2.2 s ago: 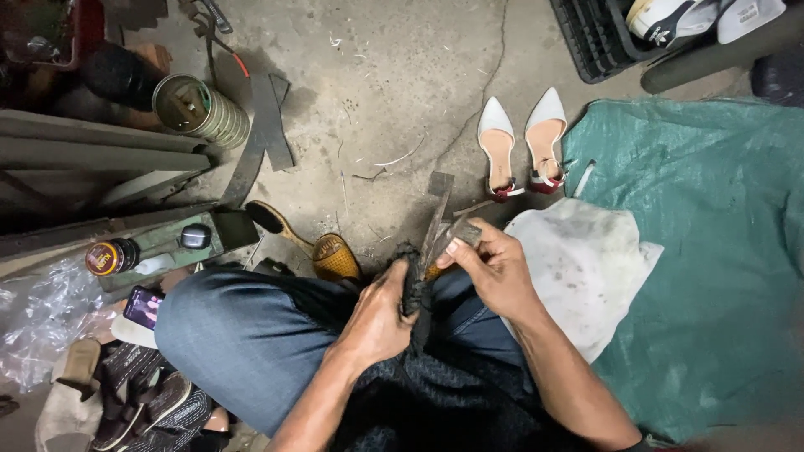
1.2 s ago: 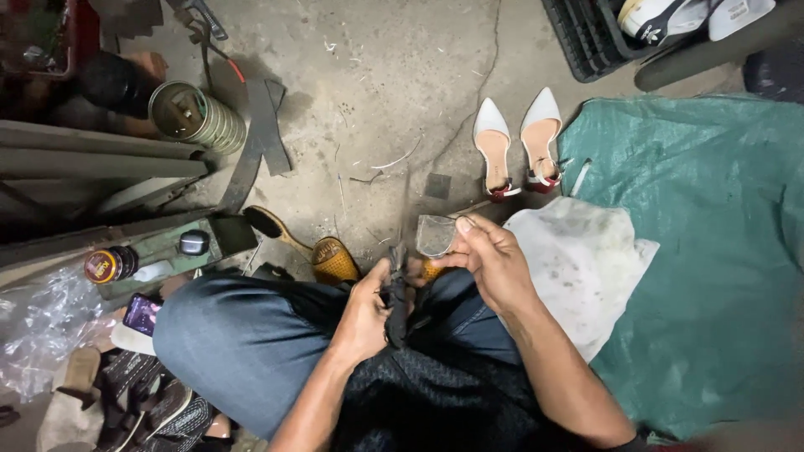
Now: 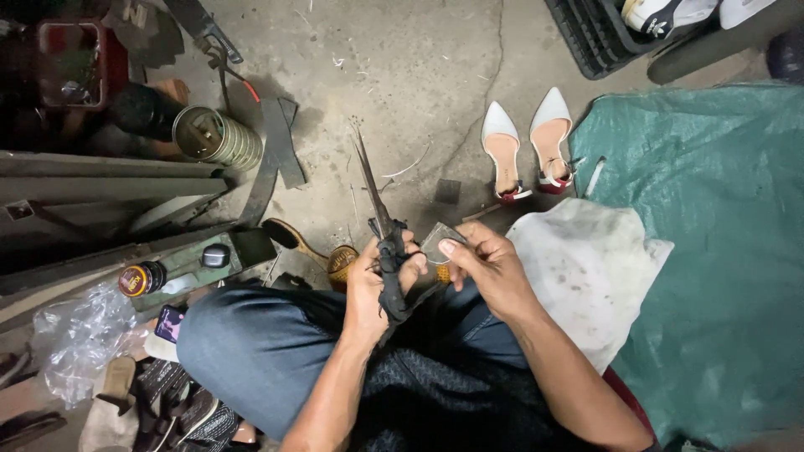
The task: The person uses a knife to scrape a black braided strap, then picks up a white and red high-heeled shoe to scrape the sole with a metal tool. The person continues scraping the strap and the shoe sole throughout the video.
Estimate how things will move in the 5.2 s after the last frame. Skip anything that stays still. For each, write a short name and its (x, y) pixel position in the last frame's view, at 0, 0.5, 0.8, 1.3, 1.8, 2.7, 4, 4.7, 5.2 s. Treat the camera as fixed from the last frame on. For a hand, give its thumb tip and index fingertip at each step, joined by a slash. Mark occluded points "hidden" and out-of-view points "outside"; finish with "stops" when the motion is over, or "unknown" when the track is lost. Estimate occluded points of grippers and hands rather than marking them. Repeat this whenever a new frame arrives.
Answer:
large scissors with black wrapped handles: (386, 231) (404, 277) (422, 279) (419, 274) (421, 278) (419, 280) (423, 278) (425, 284) (423, 286)
rounded rubber heel piece: (441, 244) (460, 230) (456, 232) (454, 244) (456, 249) (448, 262) (452, 262) (454, 264) (448, 268)
left hand: (421, 261)/(411, 238) (416, 316)/(421, 288) (415, 329)/(420, 284) (412, 328)/(407, 271) (412, 323)/(406, 277) (412, 325)/(409, 275) (417, 319)/(410, 284) (417, 324)/(410, 285) (418, 322)/(407, 277)
right hand: (449, 244)/(445, 242) (462, 237)/(458, 224) (458, 241)/(453, 226) (451, 256)/(447, 238) (451, 257)/(446, 255) (447, 267)/(442, 266) (441, 269)/(440, 267) (452, 275)/(442, 254) (446, 276)/(435, 264)

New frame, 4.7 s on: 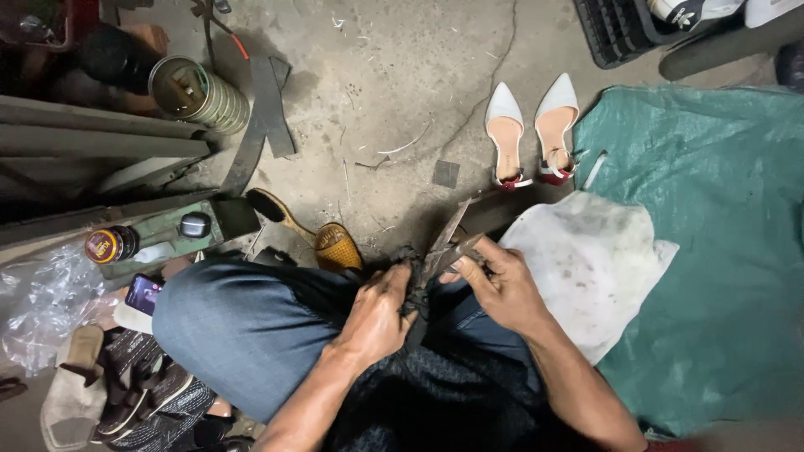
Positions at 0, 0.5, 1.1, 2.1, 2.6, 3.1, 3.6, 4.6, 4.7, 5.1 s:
large scissors with black wrapped handles: (426, 270) (425, 272) (430, 269) (427, 273) (432, 273) (434, 276) (433, 271) (378, 233) (372, 231) (370, 242)
rounded rubber heel piece: (462, 254) (458, 258) (464, 252) (455, 264) (460, 260) (459, 263) (462, 258) (464, 162) (459, 151) (465, 138)
left hand: (415, 311)/(411, 271) (417, 309)/(409, 262) (415, 327)/(409, 261) (410, 325)/(411, 284) (410, 323)/(413, 283) (406, 327)/(418, 292) (410, 323)/(416, 271) (365, 265)/(358, 266) (354, 264)/(353, 268) (356, 264)/(354, 268)
right hand: (459, 265)/(451, 242) (455, 265)/(444, 253) (459, 262)/(451, 244) (455, 276)/(453, 279) (461, 272)/(459, 273) (458, 276)/(461, 277) (460, 270)/(455, 265) (483, 162)/(470, 155) (476, 153)/(469, 141) (477, 141)/(476, 136)

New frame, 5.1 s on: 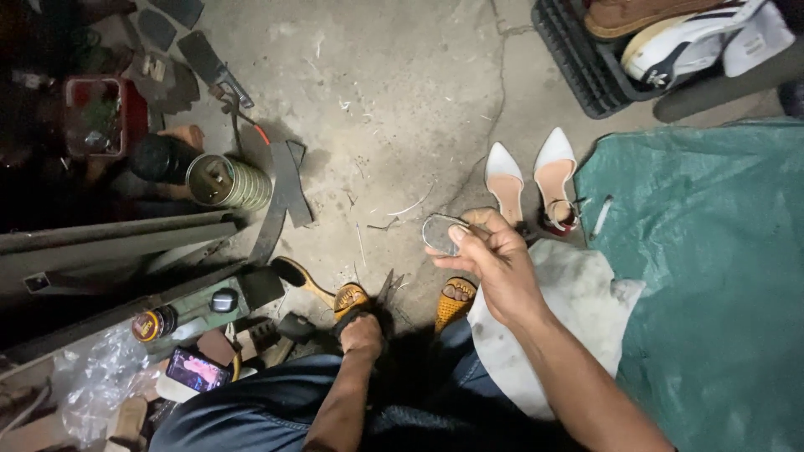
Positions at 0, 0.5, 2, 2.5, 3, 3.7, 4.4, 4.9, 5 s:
rounded rubber heel piece: (442, 234) (459, 239) (423, 256) stops
white and red high-heeled shoe: (505, 185) (505, 185) (505, 185) (503, 201) (452, 252) (323, 351) (303, 332) (371, 322) (368, 331)
left hand: (369, 328)/(366, 331) (367, 327)/(369, 331) (255, 326)/(235, 296) (262, 322)/(246, 295) (267, 325)/(255, 296) (352, 350)/(336, 383) (322, 325)/(336, 339) (281, 329)/(276, 297) (310, 351)/(269, 288)
right hand: (456, 233)/(458, 225) (475, 233)/(473, 222) (451, 206)/(451, 183) (503, 254)/(516, 227) (472, 242)/(472, 240) (318, 238)/(331, 230) (313, 363)/(312, 282) (399, 296)/(387, 249) (399, 305)/(378, 265)

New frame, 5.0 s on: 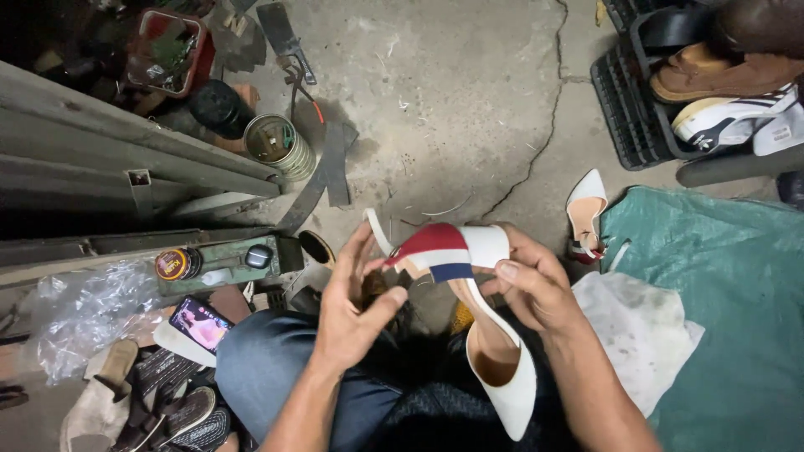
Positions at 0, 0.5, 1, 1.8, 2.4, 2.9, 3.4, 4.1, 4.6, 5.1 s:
square rubber piece: (490, 242) (490, 242) (490, 242) (485, 237) (494, 197) (486, 246) (472, 272) (477, 290) (494, 283) (492, 276)
white and red high-heeled shoe: (471, 282) (463, 289) (397, 271) (378, 267) (359, 261) (360, 299) (414, 323) (410, 329) (390, 314) (442, 312)
left hand: (405, 294)/(370, 233) (404, 277)/(407, 257) (413, 290)/(409, 302) (388, 288)/(382, 292) (364, 274)/(368, 262) (373, 322)/(361, 309) (441, 336)/(425, 321) (439, 340)/(417, 312) (416, 337)/(404, 334) (462, 336)/(438, 320)
right hand: (503, 265)/(478, 231) (492, 270)/(474, 231) (445, 254)/(434, 211) (490, 238)/(495, 228) (514, 216)/(515, 194) (508, 269)/(509, 242) (497, 305)/(486, 276) (492, 329)/(477, 281) (513, 309)/(510, 279) (507, 308)/(499, 284)

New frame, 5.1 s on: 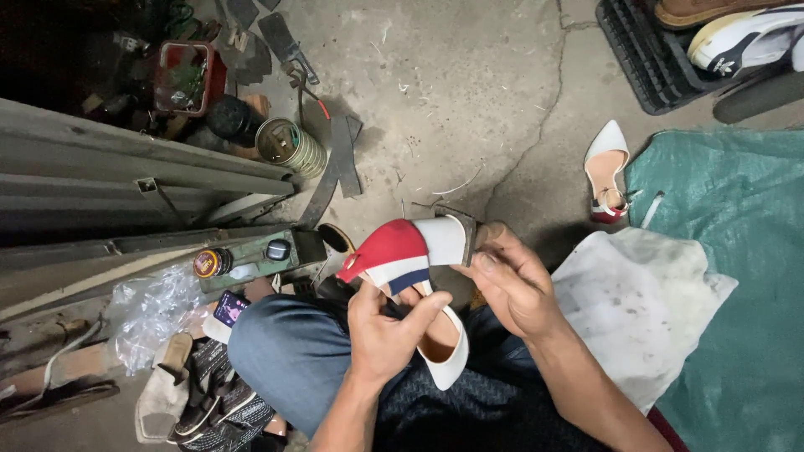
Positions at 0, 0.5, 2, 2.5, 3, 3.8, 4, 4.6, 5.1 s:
square rubber piece: (461, 235) (459, 225) (487, 241) (492, 241) (484, 237) (482, 223) (484, 223) (492, 240) (495, 238)
white and red high-heeled shoe: (412, 276) (407, 265) (432, 312) (429, 292) (463, 323) (424, 260) (426, 263) (472, 328) (484, 326)
left hand: (442, 300)/(415, 286) (435, 291)/(411, 280) (461, 314)/(421, 270) (461, 310)/(437, 272) (445, 301)/(437, 265) (447, 287)/(402, 305) (454, 290)/(415, 298) (451, 302)/(444, 268) (456, 308)/(450, 269)
right hand: (481, 266)/(470, 242) (477, 262)/(468, 245) (497, 280)/(491, 246) (515, 266)/(504, 248) (518, 262)/(514, 243) (480, 274)/(476, 217) (478, 273)/(480, 217) (524, 270)/(505, 241) (532, 265)/(498, 234)

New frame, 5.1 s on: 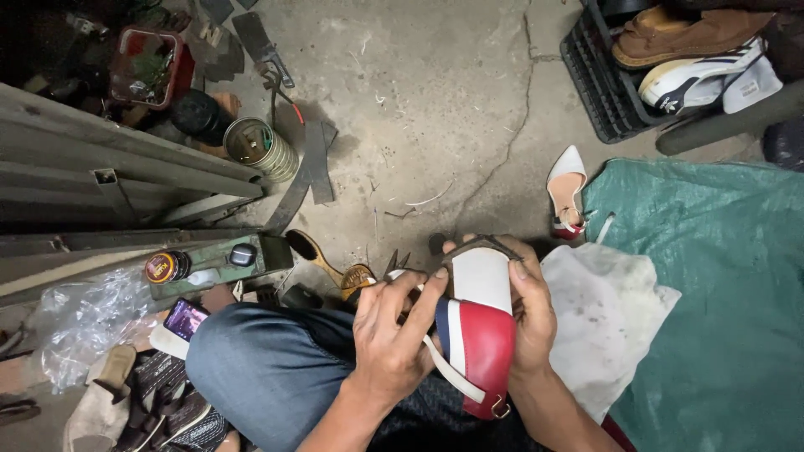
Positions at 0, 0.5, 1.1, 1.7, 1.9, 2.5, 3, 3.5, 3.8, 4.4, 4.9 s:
square rubber piece: (482, 245) (480, 249) (487, 254) (485, 256) (489, 252) (497, 264) (492, 245) (472, 279) (463, 291) (451, 294) (463, 235)
white and red high-heeled shoe: (472, 329) (453, 334) (426, 296) (425, 297) (433, 325) (472, 354) (543, 311) (480, 366) (462, 375) (437, 375) (455, 307)
left hand: (444, 312)/(442, 273) (444, 313)/(432, 273) (456, 320)/(439, 290) (450, 322)/(434, 286) (442, 322)/(425, 275) (459, 325)/(447, 288) (488, 394)/(475, 320) (438, 346)/(438, 293) (435, 345)/(447, 297) (446, 342)/(438, 301) (443, 284)/(439, 228)
right hand: (517, 272)/(485, 241) (509, 287)/(485, 244) (506, 305)/(474, 238) (495, 316)/(475, 238) (474, 356)/(482, 240) (464, 335)/(528, 253) (547, 277)/(512, 227) (474, 371)/(475, 270) (472, 381)/(465, 285) (476, 374)/(450, 285) (477, 323)/(464, 229)

